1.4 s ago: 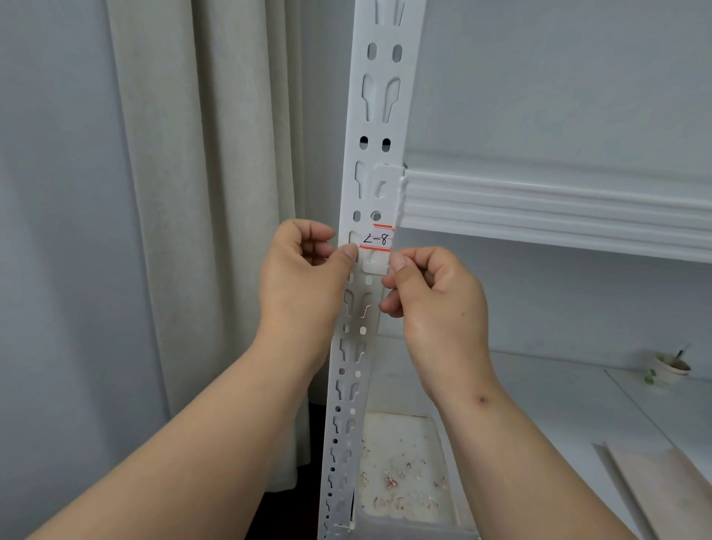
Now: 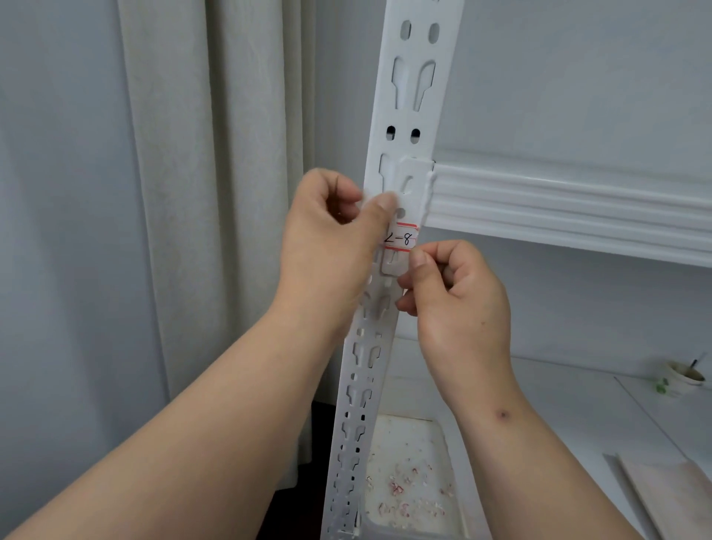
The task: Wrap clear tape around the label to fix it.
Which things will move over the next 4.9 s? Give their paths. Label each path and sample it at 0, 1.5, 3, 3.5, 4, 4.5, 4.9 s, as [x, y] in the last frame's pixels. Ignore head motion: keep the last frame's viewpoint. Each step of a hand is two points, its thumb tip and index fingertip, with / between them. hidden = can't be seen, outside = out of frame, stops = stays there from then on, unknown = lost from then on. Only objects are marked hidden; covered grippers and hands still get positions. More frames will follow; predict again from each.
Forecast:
clear tape with label scraps: [399, 237] [396, 237] [388, 236] [372, 224] [408, 280] [408, 277] [432, 282]
left hand: [387, 193]/[362, 201] [369, 235]/[373, 234] [371, 239]/[371, 235] [355, 224]/[366, 232] [399, 277]/[408, 285] [397, 274]/[405, 279] [394, 272]/[410, 267]
right hand: [419, 250]/[409, 258] [404, 253]/[397, 264] [410, 263]/[400, 270] [421, 267]/[411, 275] [397, 280]/[382, 281] [403, 285]/[393, 276] [414, 285]/[421, 270]

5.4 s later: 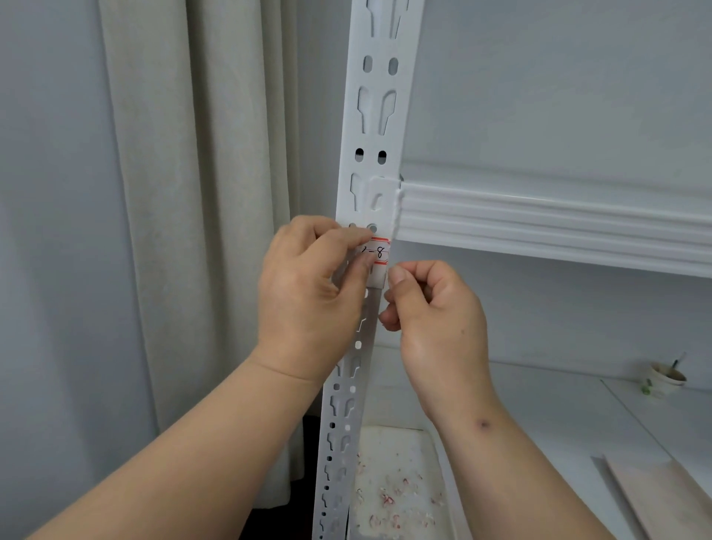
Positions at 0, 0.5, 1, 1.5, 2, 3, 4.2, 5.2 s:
clear tape with label scraps: [376, 249] [380, 249] [379, 249] [380, 247] [379, 243] [380, 244] [382, 248] [335, 222]
left hand: [365, 247]/[364, 229] [364, 244]/[366, 244] [368, 245]/[368, 245] [361, 246]/[364, 243] [368, 235]/[364, 237] [368, 237]/[364, 241] [367, 243]/[366, 247] [326, 217]/[331, 227]
right hand: [398, 264]/[390, 276] [391, 261]/[390, 277] [387, 264]/[389, 282] [389, 273]/[387, 288] [392, 276]/[392, 288] [396, 281]/[396, 294] [395, 288]/[395, 302] [386, 292]/[385, 305]

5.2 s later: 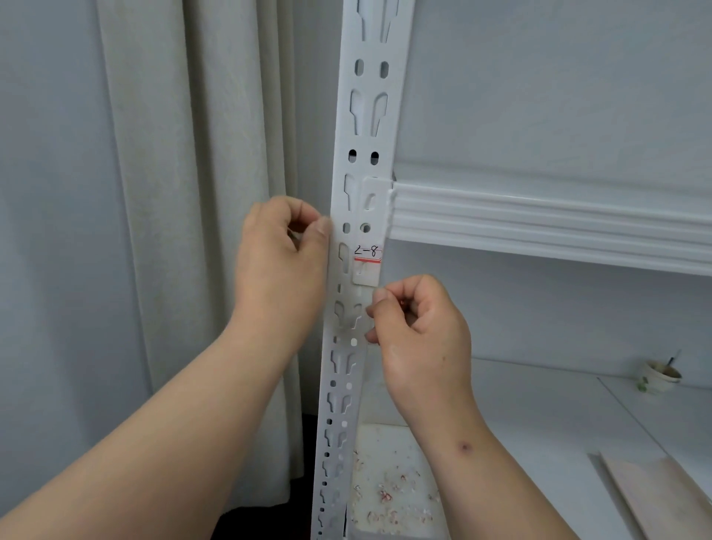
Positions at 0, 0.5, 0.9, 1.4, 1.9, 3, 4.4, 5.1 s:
clear tape with label scraps: [328, 222] [374, 276] [376, 281] [384, 292] [382, 289] [390, 286] [366, 255] [366, 255]
left hand: [320, 216]/[325, 227] [364, 277]/[363, 271] [373, 285]/[376, 280] [387, 304]/[395, 294] [385, 303]/[382, 289] [351, 257]/[343, 260] [345, 257]/[334, 251] [357, 262]/[334, 241]
right hand: [379, 290]/[378, 302] [390, 274]/[378, 278] [379, 280]/[363, 285] [376, 295]/[383, 285] [379, 298]/[387, 292] [387, 294]/[381, 277] [371, 264]/[377, 273] [370, 264]/[380, 278]

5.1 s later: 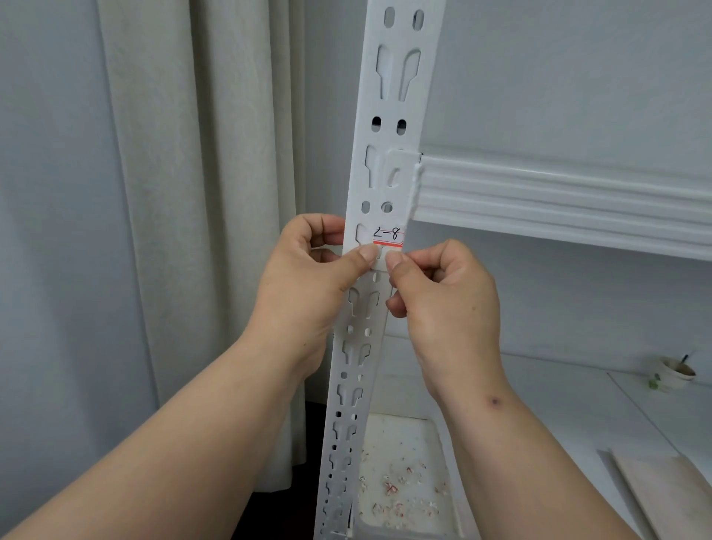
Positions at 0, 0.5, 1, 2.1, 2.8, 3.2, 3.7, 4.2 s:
left hand: [377, 246]/[350, 223] [379, 242]/[352, 225] [378, 248]/[349, 228] [371, 246]/[369, 231] [371, 236]/[371, 235] [366, 245]/[364, 237] [367, 227]/[366, 236] [366, 229]/[365, 229]

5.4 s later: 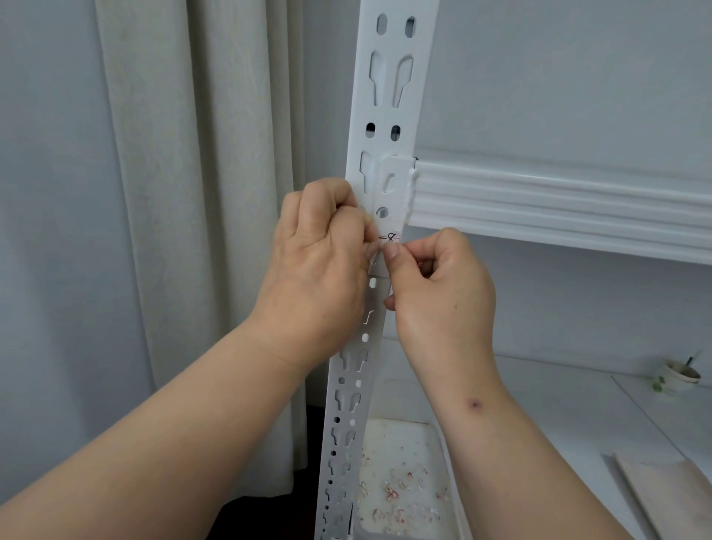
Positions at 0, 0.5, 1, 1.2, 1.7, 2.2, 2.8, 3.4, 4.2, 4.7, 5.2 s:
clear tape with label scraps: [383, 239] [380, 241] [385, 240] [386, 241] [386, 242] [388, 245] [359, 235] [394, 270] [399, 283] [399, 290] [393, 294]
left hand: [362, 235]/[357, 238] [357, 238]/[356, 227] [363, 232]/[358, 236] [360, 230]/[357, 234] [351, 233]/[355, 216] [370, 234]/[365, 236] [349, 233]/[353, 244] [395, 273]/[395, 275] [401, 294]/[407, 281] [398, 292]/[400, 291] [395, 306]/[397, 296]
right hand: [390, 235]/[400, 258] [391, 236]/[400, 256] [390, 236]/[397, 257] [391, 237]/[398, 258] [397, 239]/[404, 259] [393, 245]/[400, 264] [398, 260]/[395, 271] [400, 261]/[365, 264] [393, 288]/[387, 281] [392, 288]/[373, 285] [382, 301]/[397, 289]

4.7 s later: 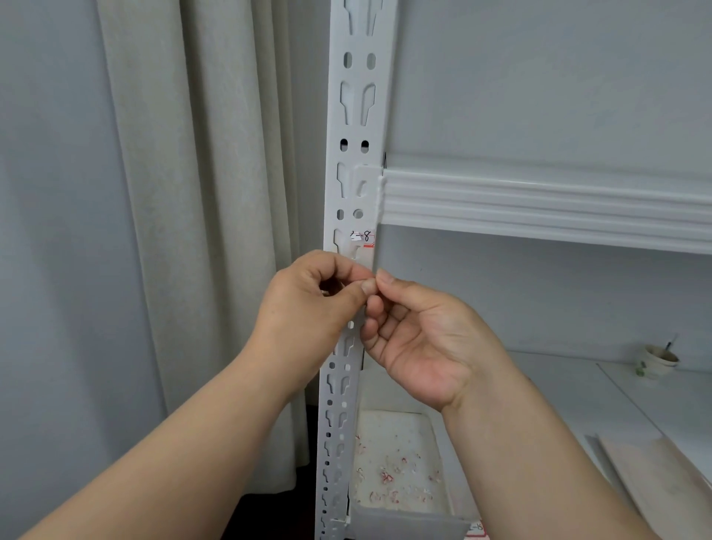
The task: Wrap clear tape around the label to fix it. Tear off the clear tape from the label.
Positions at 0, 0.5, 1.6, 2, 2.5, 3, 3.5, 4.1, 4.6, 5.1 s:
clear tape with label scraps: [374, 279] [368, 282] [378, 287] [404, 354] [407, 382] [410, 404] hidden hidden hidden hidden
left hand: [373, 281]/[374, 280] [370, 293]/[370, 283] [350, 281]/[357, 275] [395, 363]/[409, 369] [393, 415]/[404, 399] [403, 407]/[405, 386] [403, 398]/[410, 385] [353, 264]/[343, 247] [348, 235]/[347, 234] [326, 224]/[328, 232]
right hand: [367, 277]/[352, 276] [360, 289]/[371, 278] [374, 291]/[373, 284] [408, 353]/[400, 348] [421, 394]/[412, 395] [419, 415]/[412, 401] [421, 395]/[416, 390] [379, 272]/[375, 262] [366, 245]/[365, 238] [371, 252]/[374, 243]

